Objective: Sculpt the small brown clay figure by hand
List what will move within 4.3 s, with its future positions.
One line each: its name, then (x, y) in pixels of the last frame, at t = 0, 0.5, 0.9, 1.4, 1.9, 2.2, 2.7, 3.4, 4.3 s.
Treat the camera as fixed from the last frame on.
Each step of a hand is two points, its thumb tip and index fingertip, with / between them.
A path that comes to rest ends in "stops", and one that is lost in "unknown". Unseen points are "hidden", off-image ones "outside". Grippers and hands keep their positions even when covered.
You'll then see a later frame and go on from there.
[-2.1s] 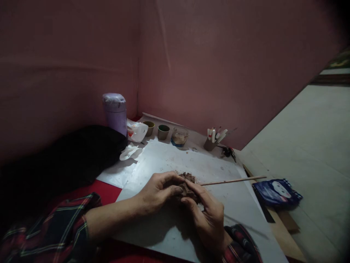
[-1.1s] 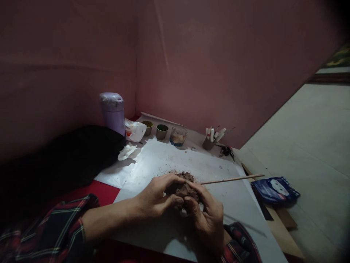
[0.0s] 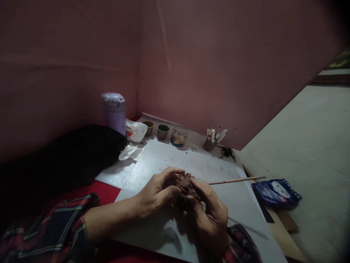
small brown clay figure: (185, 186) (186, 190) (185, 191) (184, 188) (184, 189) (181, 190) (180, 195) (181, 191) (182, 195)
left hand: (182, 192)/(187, 177) (182, 187)/(186, 184) (180, 190)/(183, 188) (181, 189)/(185, 182) (184, 192)/(186, 180) (180, 196)/(184, 183) (181, 195)/(182, 193) (182, 198)/(182, 188) (181, 193)/(181, 195)
right hand: (192, 196)/(191, 182) (188, 199)/(190, 180) (189, 197)/(187, 186) (189, 195)/(187, 183) (186, 199)/(187, 181) (187, 197)/(185, 185) (185, 203)/(183, 192) (192, 195)/(186, 187) (185, 202)/(183, 187)

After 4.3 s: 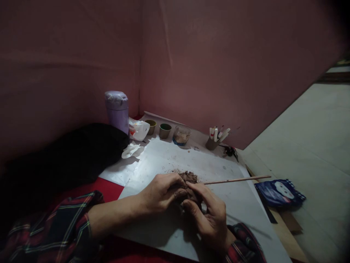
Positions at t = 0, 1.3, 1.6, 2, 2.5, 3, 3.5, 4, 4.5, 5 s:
small brown clay figure: (185, 193) (188, 185) (190, 189) (191, 188) (187, 189) (187, 189) (187, 187) (189, 189) (187, 187) (188, 194)
left hand: (184, 191)/(184, 193) (187, 193)/(195, 180) (185, 188)/(190, 182) (186, 193)/(189, 183) (186, 201)/(188, 176) (186, 205)/(192, 177) (186, 196)/(187, 189) (186, 192)/(190, 188) (190, 195)/(193, 179) (187, 193)/(190, 189)
right hand: (188, 200)/(186, 186) (196, 190)/(194, 180) (196, 192)/(196, 181) (201, 192)/(201, 178) (185, 204)/(192, 180) (192, 196)/(194, 178) (193, 194)/(191, 183) (195, 193)/(191, 185) (190, 197)/(188, 183) (189, 198)/(189, 183)

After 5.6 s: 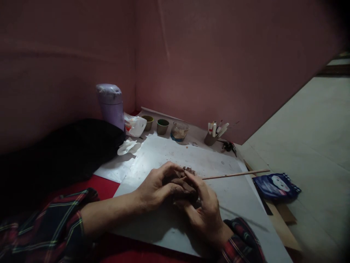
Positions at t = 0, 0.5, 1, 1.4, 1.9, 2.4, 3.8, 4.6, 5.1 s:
left hand: (182, 188)/(186, 176) (183, 196)/(189, 177) (178, 189)/(187, 178) (185, 191)/(186, 185) (184, 191)/(187, 177) (183, 192)/(190, 178) (185, 191)/(189, 183) (184, 192)/(187, 188) (180, 189)/(185, 180)
right hand: (180, 197)/(185, 175) (186, 195)/(189, 175) (189, 195)/(189, 177) (191, 193)/(187, 181) (192, 188)/(187, 181) (184, 200)/(189, 176) (189, 194)/(188, 178) (190, 192)/(187, 184) (193, 194)/(190, 181)

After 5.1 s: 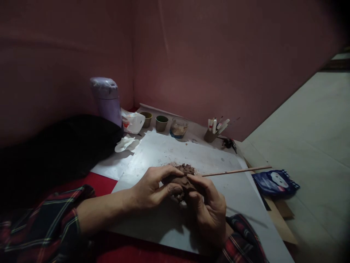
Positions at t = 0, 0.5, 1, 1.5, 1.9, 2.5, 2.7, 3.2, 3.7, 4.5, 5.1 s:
right hand: (192, 191)/(189, 178) (186, 190)/(187, 179) stops

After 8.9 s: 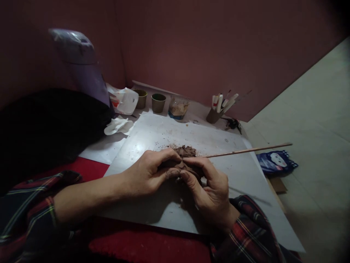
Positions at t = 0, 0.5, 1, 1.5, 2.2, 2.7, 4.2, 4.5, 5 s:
left hand: (180, 171)/(181, 168) (180, 171)/(182, 167) (178, 172)/(182, 171) (179, 172)/(185, 165) (178, 167)/(182, 158) (175, 159)/(179, 150) (176, 165)/(183, 167) (176, 170)/(188, 175) (179, 175)/(190, 152)
right hand: (182, 173)/(183, 163) (182, 173)/(183, 163) (185, 176)/(184, 168) (190, 174)/(188, 164) (188, 174)/(185, 156) (187, 170)/(191, 151) (178, 182)/(188, 150) (176, 179)/(185, 153) (185, 174)/(191, 151)

